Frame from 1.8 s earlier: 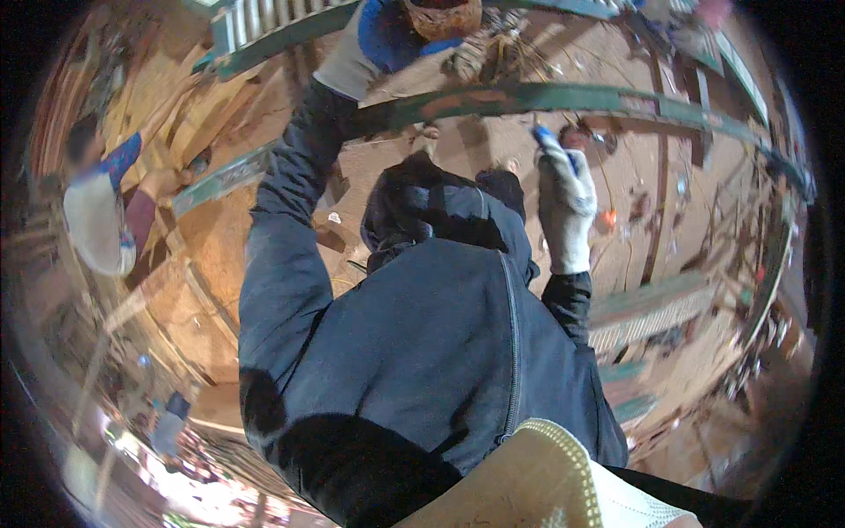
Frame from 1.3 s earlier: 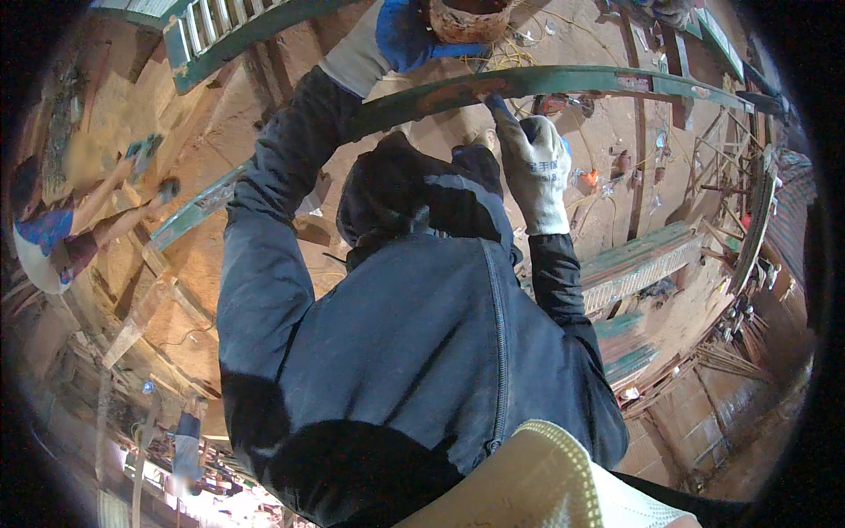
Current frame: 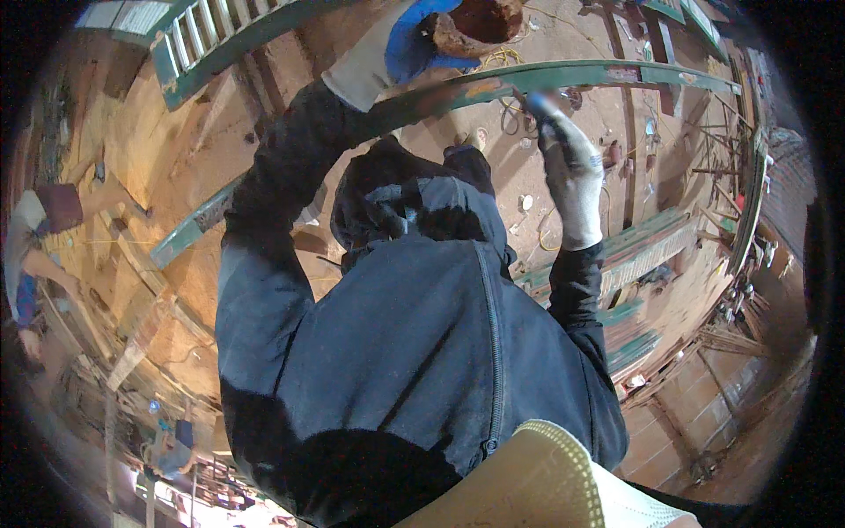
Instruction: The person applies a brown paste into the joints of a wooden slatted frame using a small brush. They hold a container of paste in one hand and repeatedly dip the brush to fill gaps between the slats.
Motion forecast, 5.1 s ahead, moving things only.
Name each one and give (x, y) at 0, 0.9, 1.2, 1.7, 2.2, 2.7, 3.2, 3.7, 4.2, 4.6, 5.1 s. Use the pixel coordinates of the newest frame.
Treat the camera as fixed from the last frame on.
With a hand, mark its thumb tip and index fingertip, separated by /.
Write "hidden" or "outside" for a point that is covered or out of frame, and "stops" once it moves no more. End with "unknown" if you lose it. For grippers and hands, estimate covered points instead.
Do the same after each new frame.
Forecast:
small metal paste applicator: (522, 98) hidden hidden (525, 20) (500, 31) (508, 26) (511, 33) (525, 30) (519, 35) (526, 35) (510, 31)
left hand: outside (449, 14)/(464, 5) (457, 23)/outside (457, 15)/(471, 1) (459, 16)/outside (455, 19)/(464, 5) (454, 20)/(465, 7) (467, 18)/(473, 9) (461, 18)/(467, 12) (462, 21)/(470, 12) (468, 21)/(484, 19)
right hand: (537, 126)/(533, 104) (491, 25)/(495, 13) (489, 25)/(489, 12) (553, 34)/(545, 24) (530, 44)/(529, 32) (539, 41)/(524, 31) (542, 46)/(525, 38) (553, 50)/(539, 38) (548, 53)/(533, 37) (547, 59)/(531, 37) (547, 37)/(536, 37)

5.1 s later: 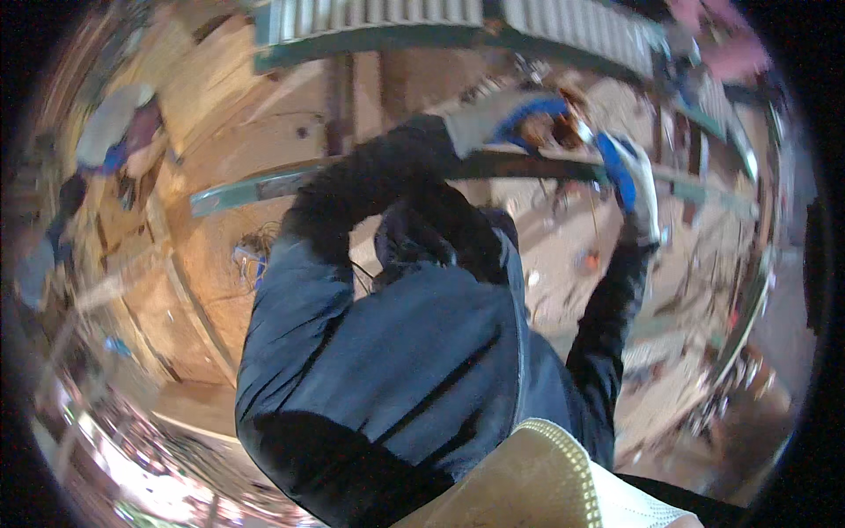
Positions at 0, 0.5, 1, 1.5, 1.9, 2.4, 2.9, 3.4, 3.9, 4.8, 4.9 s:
paste-crusted container of brown filler: (554, 123) (564, 126) (568, 123) (565, 118) (573, 120) (550, 129) stops
small metal paste applicator: (584, 131) (598, 131) (602, 122) (607, 118) (626, 116) (609, 122) (590, 194) (568, 179) (568, 176) (569, 178) (570, 187)
left hand: (558, 112)/(568, 113) (576, 113)/(562, 97) (576, 107)/(570, 97) (573, 107)/(570, 96) (571, 118)/(575, 111) (556, 164)/(577, 125) (549, 108)/(554, 101) (560, 99)/(578, 107) (554, 99)/(569, 106) (550, 106)/(571, 110) (554, 100)/(574, 107)
right hand: (611, 146)/(601, 142) (615, 144)/(605, 137) (617, 138)/(609, 129) (624, 134)/(614, 137) (629, 129)/(619, 129) (617, 141)/(615, 151) (602, 203)/(605, 184) (575, 207)/(576, 185) (575, 205)/(577, 189) (579, 208)/(576, 183) (580, 213)/(576, 189)

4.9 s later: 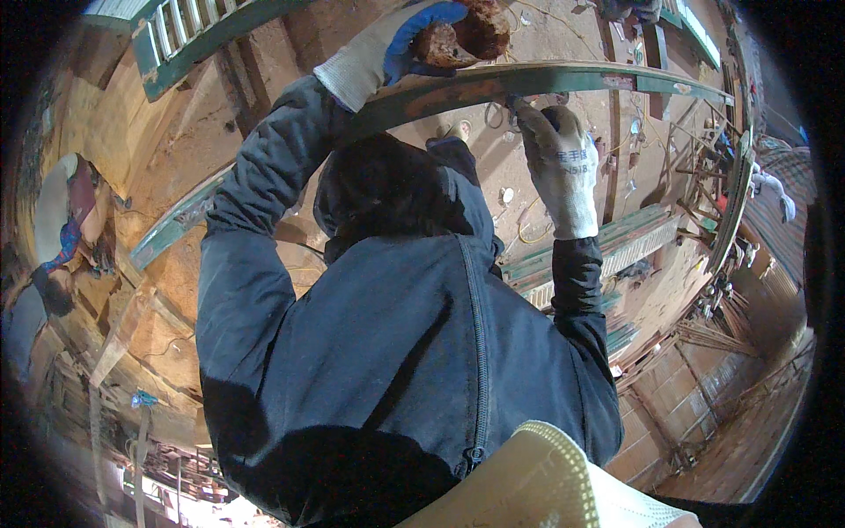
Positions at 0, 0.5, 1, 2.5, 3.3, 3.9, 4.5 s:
small metal paste applicator: (508, 99) (461, 95) (458, 106) (491, 89) (469, 103) (461, 90) (450, 93)
right hand: (529, 125)/(516, 99) (473, 136)/(468, 97) (464, 152)/(466, 106) (511, 119)/(504, 93) (492, 129)/(483, 101) (483, 125)/(471, 98) (469, 133)/(460, 97)

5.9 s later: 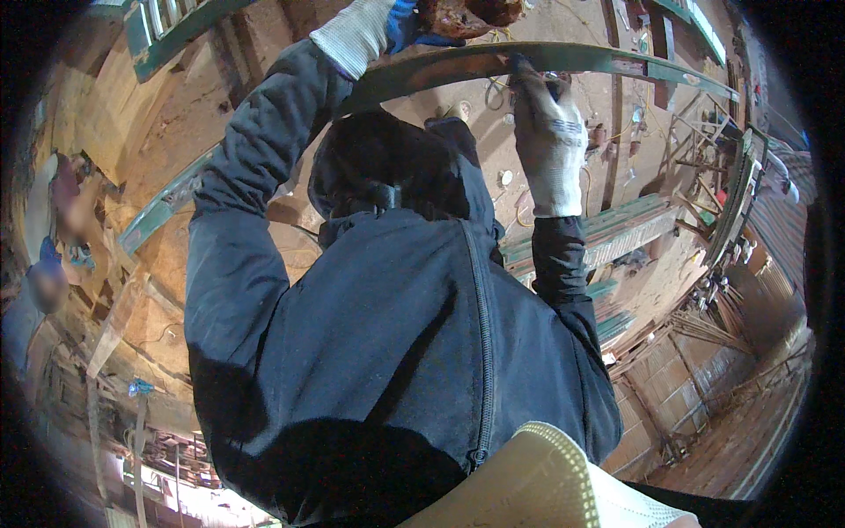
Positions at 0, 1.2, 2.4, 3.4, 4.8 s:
paste-crusted container of brown filler: (469, 13) (240, 227) (269, 193) outside outside
small metal paste applicator: (506, 61) (485, 63) (473, 65) (490, 76) (503, 75)
left hand: outside (216, 284)/(207, 222) (229, 256)/(235, 187) outside outside
right hand: (522, 93)/(519, 68) (501, 98)/(497, 68) (499, 93)/(487, 69) (515, 106)/(506, 82) (527, 108)/(515, 77)

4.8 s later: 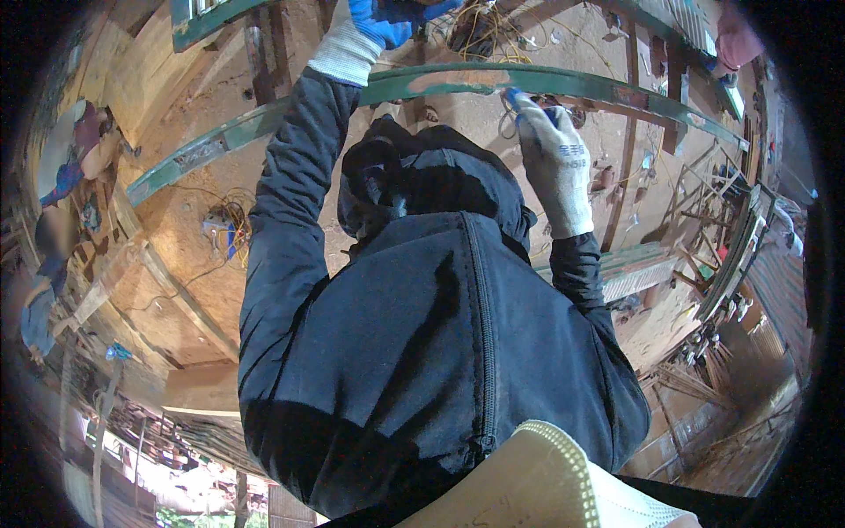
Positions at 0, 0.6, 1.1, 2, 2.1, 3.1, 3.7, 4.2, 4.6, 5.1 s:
paste-crusted container of brown filler: (407, 7) (404, 4) outside (300, 249) (292, 251) (122, 197) (130, 95) (100, 155) (109, 163) (120, 150)
small metal paste applicator: (502, 91) (500, 82) (576, 27) outside outside hidden hidden (273, 66) (201, 145) (187, 162)
left hand: outside outside outside (287, 290)/(282, 238) (282, 293)/(276, 241) (113, 240)/(114, 192) (94, 107)/(113, 68) (80, 189)/(97, 141) (94, 195)/(109, 147) (118, 160)/(114, 136)
right hand: (521, 125)/(513, 94) (517, 115)/(509, 88) (575, 59)/(578, 32) (531, 8)/outside (532, 8)/outside (580, 26)/(580, 10) (591, 30)/(593, 14) (283, 80)/(280, 50) (213, 160)/(208, 141) (206, 176)/(187, 157)

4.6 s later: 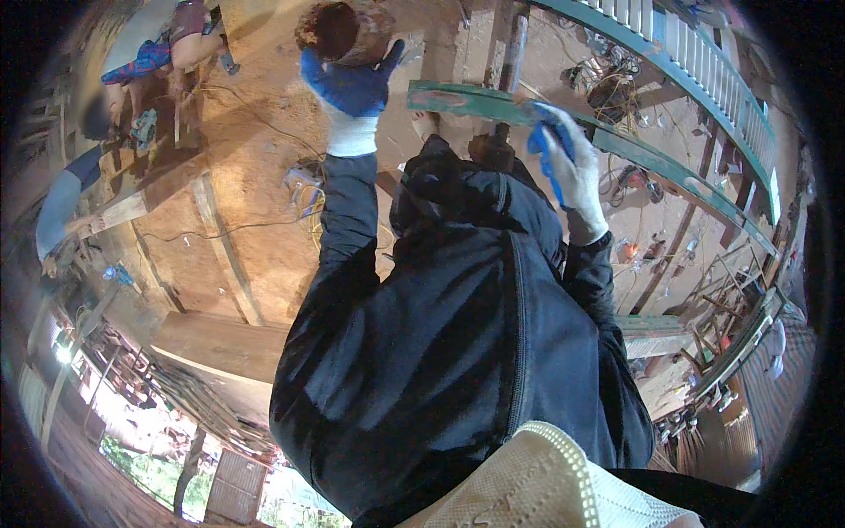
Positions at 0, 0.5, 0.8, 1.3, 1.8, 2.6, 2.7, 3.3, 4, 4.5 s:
paste-crusted container of brown filler: (345, 32) (388, 28) (396, 33) (402, 35) (408, 42) stops
small metal paste applicator: (526, 106) (488, 106) (471, 102) (470, 103) (473, 104) (476, 108) (475, 111) (467, 107) (472, 116) (484, 122)
left hand: (305, 53)/(338, 15) (396, 37)/(374, 8) (353, 34)/(378, 10) (352, 34)/(378, 15) (357, 37)/(384, 14) (359, 30)/(387, 10) (359, 31)/(387, 11) (361, 30)/(392, 9) (359, 30)/(391, 7) (357, 26)/(386, 3)
right hand: (541, 130)/(532, 107) (504, 134)/(500, 104) (487, 135)/(479, 107) (488, 140)/(481, 111) (485, 139)/(480, 106) (487, 142)/(488, 110) (485, 142)/(486, 108) (480, 148)/(476, 108) (483, 155)/(480, 121) (503, 142)/(497, 116)

